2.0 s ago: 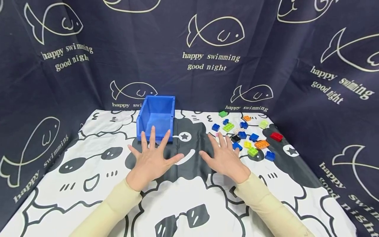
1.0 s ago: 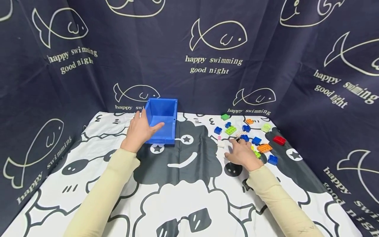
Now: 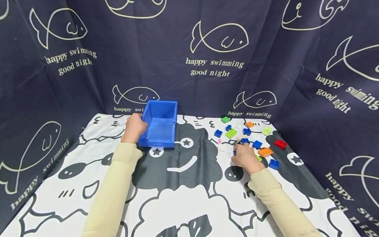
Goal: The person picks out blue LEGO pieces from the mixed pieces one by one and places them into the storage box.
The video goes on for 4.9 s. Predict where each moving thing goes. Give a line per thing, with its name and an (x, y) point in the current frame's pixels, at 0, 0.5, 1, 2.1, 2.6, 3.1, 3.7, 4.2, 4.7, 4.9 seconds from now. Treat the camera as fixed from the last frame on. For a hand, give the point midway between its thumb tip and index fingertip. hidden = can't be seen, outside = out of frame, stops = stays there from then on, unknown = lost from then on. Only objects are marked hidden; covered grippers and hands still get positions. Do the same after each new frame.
blue square LEGO brick: (235, 153) (234, 153) (232, 151) (207, 119) (190, 110) (177, 106) (166, 105) (161, 111) (162, 122) (161, 133)
right hand: (238, 155) (239, 156) (236, 153) (210, 119) (192, 111) (180, 108) (168, 108) (164, 113) (164, 117) (163, 117)

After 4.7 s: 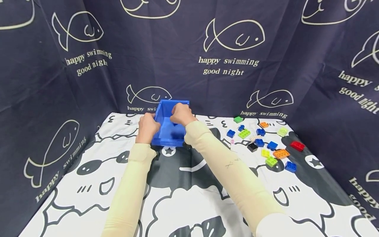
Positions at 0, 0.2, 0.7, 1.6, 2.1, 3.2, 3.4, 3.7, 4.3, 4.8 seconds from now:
blue square LEGO brick: (174, 122) (173, 133) stops
right hand: (176, 116) (176, 117) (176, 114) (204, 109) (220, 114) (228, 123) (229, 127) (231, 131) (231, 133) (232, 134)

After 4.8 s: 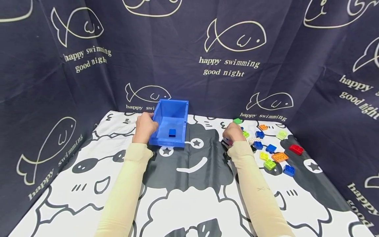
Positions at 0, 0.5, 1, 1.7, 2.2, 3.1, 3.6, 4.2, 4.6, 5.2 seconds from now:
blue square LEGO brick: hidden hidden hidden (221, 117) (217, 115) (211, 110) (194, 104) (177, 105) (172, 107) (171, 111)
right hand: (231, 135) (232, 134) (228, 128) (224, 118) (220, 114) (213, 109) (195, 104) (178, 106) (175, 109) (173, 114)

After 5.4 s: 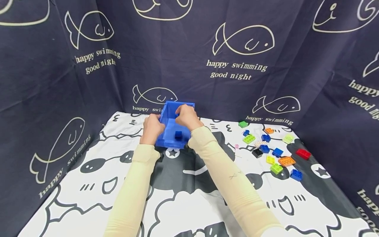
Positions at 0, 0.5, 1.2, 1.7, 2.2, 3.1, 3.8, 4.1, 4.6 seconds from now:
blue square LEGO brick: (178, 115) (178, 116) (167, 133) stops
right hand: (180, 117) (180, 119) (180, 120) (184, 113) (195, 109) (220, 109) (235, 116) (238, 120) (248, 127)

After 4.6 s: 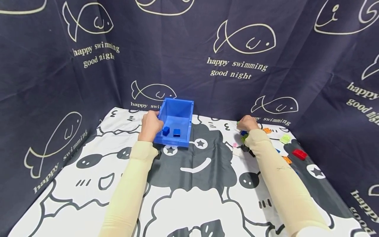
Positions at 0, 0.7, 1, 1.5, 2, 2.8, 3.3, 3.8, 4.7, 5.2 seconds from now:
small blue LEGO brick: (243, 133) hidden hidden hidden hidden hidden (208, 93) (190, 101) (178, 117) (173, 124)
right hand: (246, 126) (248, 131) (247, 131) (247, 131) (249, 121) (230, 99) (210, 95) (192, 102) (180, 112) (181, 115)

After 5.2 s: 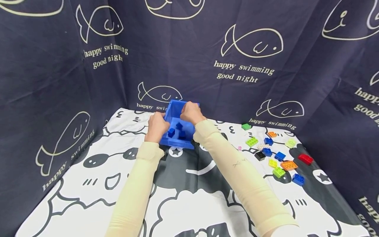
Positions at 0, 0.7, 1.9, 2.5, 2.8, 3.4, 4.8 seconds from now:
right hand: (188, 117) (188, 115) (244, 120) (269, 124) (274, 130) (274, 146) (270, 151)

